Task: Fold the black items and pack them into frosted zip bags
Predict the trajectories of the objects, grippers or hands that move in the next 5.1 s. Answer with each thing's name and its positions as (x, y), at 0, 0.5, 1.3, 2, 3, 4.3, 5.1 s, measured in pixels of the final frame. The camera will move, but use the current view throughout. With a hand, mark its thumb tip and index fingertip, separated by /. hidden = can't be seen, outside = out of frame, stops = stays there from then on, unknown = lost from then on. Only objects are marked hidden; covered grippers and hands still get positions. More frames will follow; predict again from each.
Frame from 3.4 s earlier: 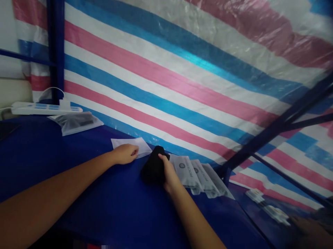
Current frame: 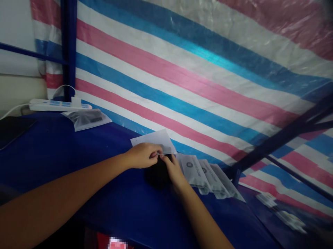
folded black cloth: (157, 172) (158, 167) (165, 164) hidden (160, 157) (158, 152) (151, 150)
frosted zip bag: (155, 142) (161, 148) (163, 152) (166, 157) (163, 156) (159, 151) (153, 149)
left hand: (156, 157)/(161, 157) (146, 161)/(146, 161) (159, 170)/(154, 175) (163, 180)/(157, 182) (158, 175)/(154, 178) (146, 146)/(143, 148) (138, 142)/(139, 139)
right hand: (161, 155)/(161, 149) (163, 154)/(163, 151) (170, 154)/(171, 150) unknown

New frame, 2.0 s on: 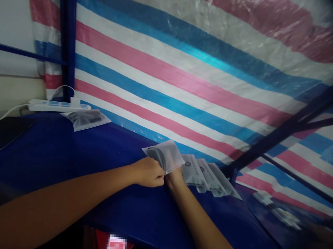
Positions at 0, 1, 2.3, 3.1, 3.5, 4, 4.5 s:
folded black cloth: hidden (159, 156) (157, 151) (150, 150) (149, 152) (148, 150) (151, 153)
frosted zip bag: (164, 156) (162, 156) (158, 150) (152, 149) (151, 151) (150, 148) (153, 151)
left hand: (161, 178)/(156, 181) (156, 174)/(153, 177) (144, 146)/(142, 148) (137, 142)/(138, 139) (135, 144)/(141, 142) (134, 140)/(139, 139) (144, 155)/(149, 150)

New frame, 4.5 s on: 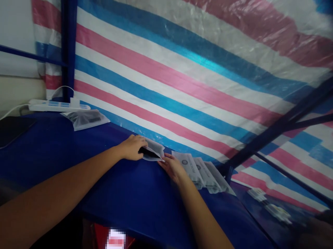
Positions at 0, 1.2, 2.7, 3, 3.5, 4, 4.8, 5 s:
folded black cloth: (149, 152) (144, 144) hidden hidden hidden hidden hidden hidden
frosted zip bag: (151, 150) (144, 145) (155, 147) (150, 146) (152, 148) (157, 153) (171, 157) (172, 158)
left hand: (142, 154)/(147, 149) (157, 162)/(158, 162) (143, 146)/(147, 147) (148, 152)/(148, 153) (154, 155)/(153, 157) (145, 154)/(150, 152) (132, 134)/(132, 133) (110, 125)/(105, 121)
right hand: (162, 157)/(165, 154) (155, 157)/(157, 154) unknown

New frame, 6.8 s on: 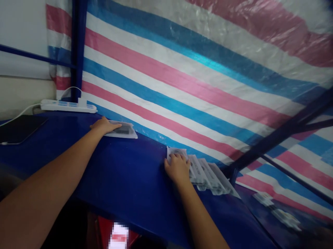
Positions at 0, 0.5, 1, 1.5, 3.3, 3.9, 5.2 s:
frosted zip bag with dark contents: (119, 129) (134, 134) (162, 142) (130, 187) (153, 129) (158, 145) (147, 151)
right hand: (166, 159)/(169, 156) (163, 153)/(171, 139) (162, 152)/(163, 151) (140, 169)/(147, 176) (168, 126)/(165, 127) (170, 147)/(166, 144) (150, 165)/(145, 162)

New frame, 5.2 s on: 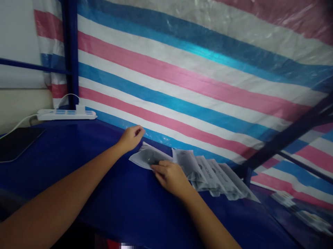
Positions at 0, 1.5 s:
frosted zip bag with dark contents: (151, 158) (156, 152)
left hand: (143, 131)/(143, 135) (150, 159)/(150, 160)
right hand: (155, 172)/(150, 169) (172, 165)/(168, 164)

